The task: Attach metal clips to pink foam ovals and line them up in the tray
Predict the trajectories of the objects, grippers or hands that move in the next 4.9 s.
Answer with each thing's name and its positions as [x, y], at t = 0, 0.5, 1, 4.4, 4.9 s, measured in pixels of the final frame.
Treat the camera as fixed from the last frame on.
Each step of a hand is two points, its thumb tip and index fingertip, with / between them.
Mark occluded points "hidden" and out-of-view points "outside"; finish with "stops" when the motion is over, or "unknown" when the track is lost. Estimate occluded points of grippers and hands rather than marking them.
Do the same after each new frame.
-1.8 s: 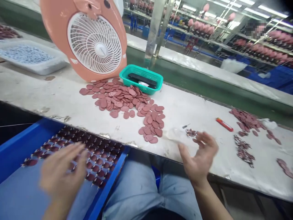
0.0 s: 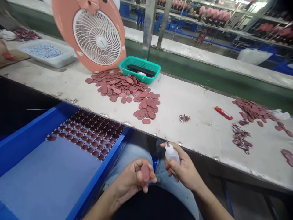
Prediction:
translucent glue bottle: [172, 155] [196, 156] [192, 173] [169, 102] [169, 102]
pink foam oval: [145, 173] [139, 153] [143, 159] hidden [131, 132]
left hand: [141, 175]/[150, 169] [134, 152]/[140, 147] [139, 160]/[146, 153] unknown
right hand: [167, 161]/[163, 147] [191, 158]/[189, 142] [195, 182]/[178, 159] [181, 75]/[183, 73] [189, 69]/[185, 76]

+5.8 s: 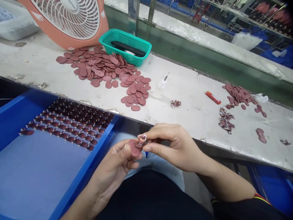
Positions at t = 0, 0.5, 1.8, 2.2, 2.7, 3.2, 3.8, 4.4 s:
pink foam oval: [134, 148] [134, 152] [138, 154] [136, 154] [134, 151] [131, 149] [106, 129] [9, 147]
metal clip: [142, 142] [140, 149] [142, 159] [139, 157] [138, 154] [135, 151] [102, 138] [17, 140]
left hand: [133, 144]/[138, 149] [134, 147]/[138, 149] [141, 151]/[144, 156] [137, 151]/[141, 154] [137, 152]/[137, 151] [131, 146]/[134, 146] [112, 136]/[107, 139] [19, 137]/[16, 137]
right hand: [143, 149]/[139, 142] [142, 157]/[139, 149] [145, 164]/[141, 165] [143, 161]/[138, 161] [142, 156]/[134, 154] [139, 154]/[132, 152] [111, 139]/[103, 134] [117, 150]/[111, 149]

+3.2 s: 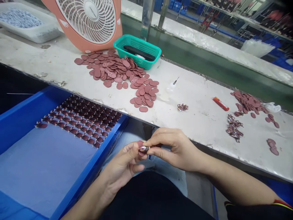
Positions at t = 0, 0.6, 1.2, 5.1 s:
pink foam oval: [141, 147] [117, 126] [31, 138] hidden
metal clip: [144, 149] [113, 134] [39, 133] hidden
left hand: [141, 144]/[142, 145] [123, 133]/[117, 136] [36, 129]/[33, 129] unknown
right hand: [148, 152]/[142, 149] [121, 136]/[115, 130] [125, 147]/[119, 146] unknown

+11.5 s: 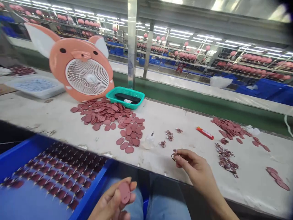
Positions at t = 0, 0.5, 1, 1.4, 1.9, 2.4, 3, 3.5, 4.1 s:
pink foam oval: hidden [130, 208] [131, 209] [130, 207] outside [130, 217] [128, 205] [127, 204] [115, 178]
metal clip: [175, 157] [140, 203] [137, 208] [134, 214] outside outside [132, 216] [132, 209] [113, 185]
right hand: [173, 154]/[171, 155] [142, 210]/[137, 206] [140, 214]/[131, 210] [140, 214]/[131, 215] outside outside [137, 215]/[130, 216] [140, 208]/[128, 205] [122, 187]/[115, 183]

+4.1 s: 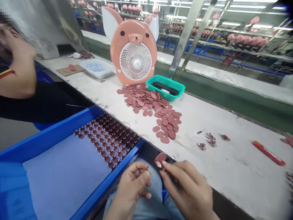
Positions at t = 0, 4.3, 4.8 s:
pink foam oval: [161, 159] [77, 144] [82, 139]
metal clip: [159, 164] [81, 141] [84, 137]
left hand: [151, 169]/[148, 166] [83, 141]/[80, 139] unknown

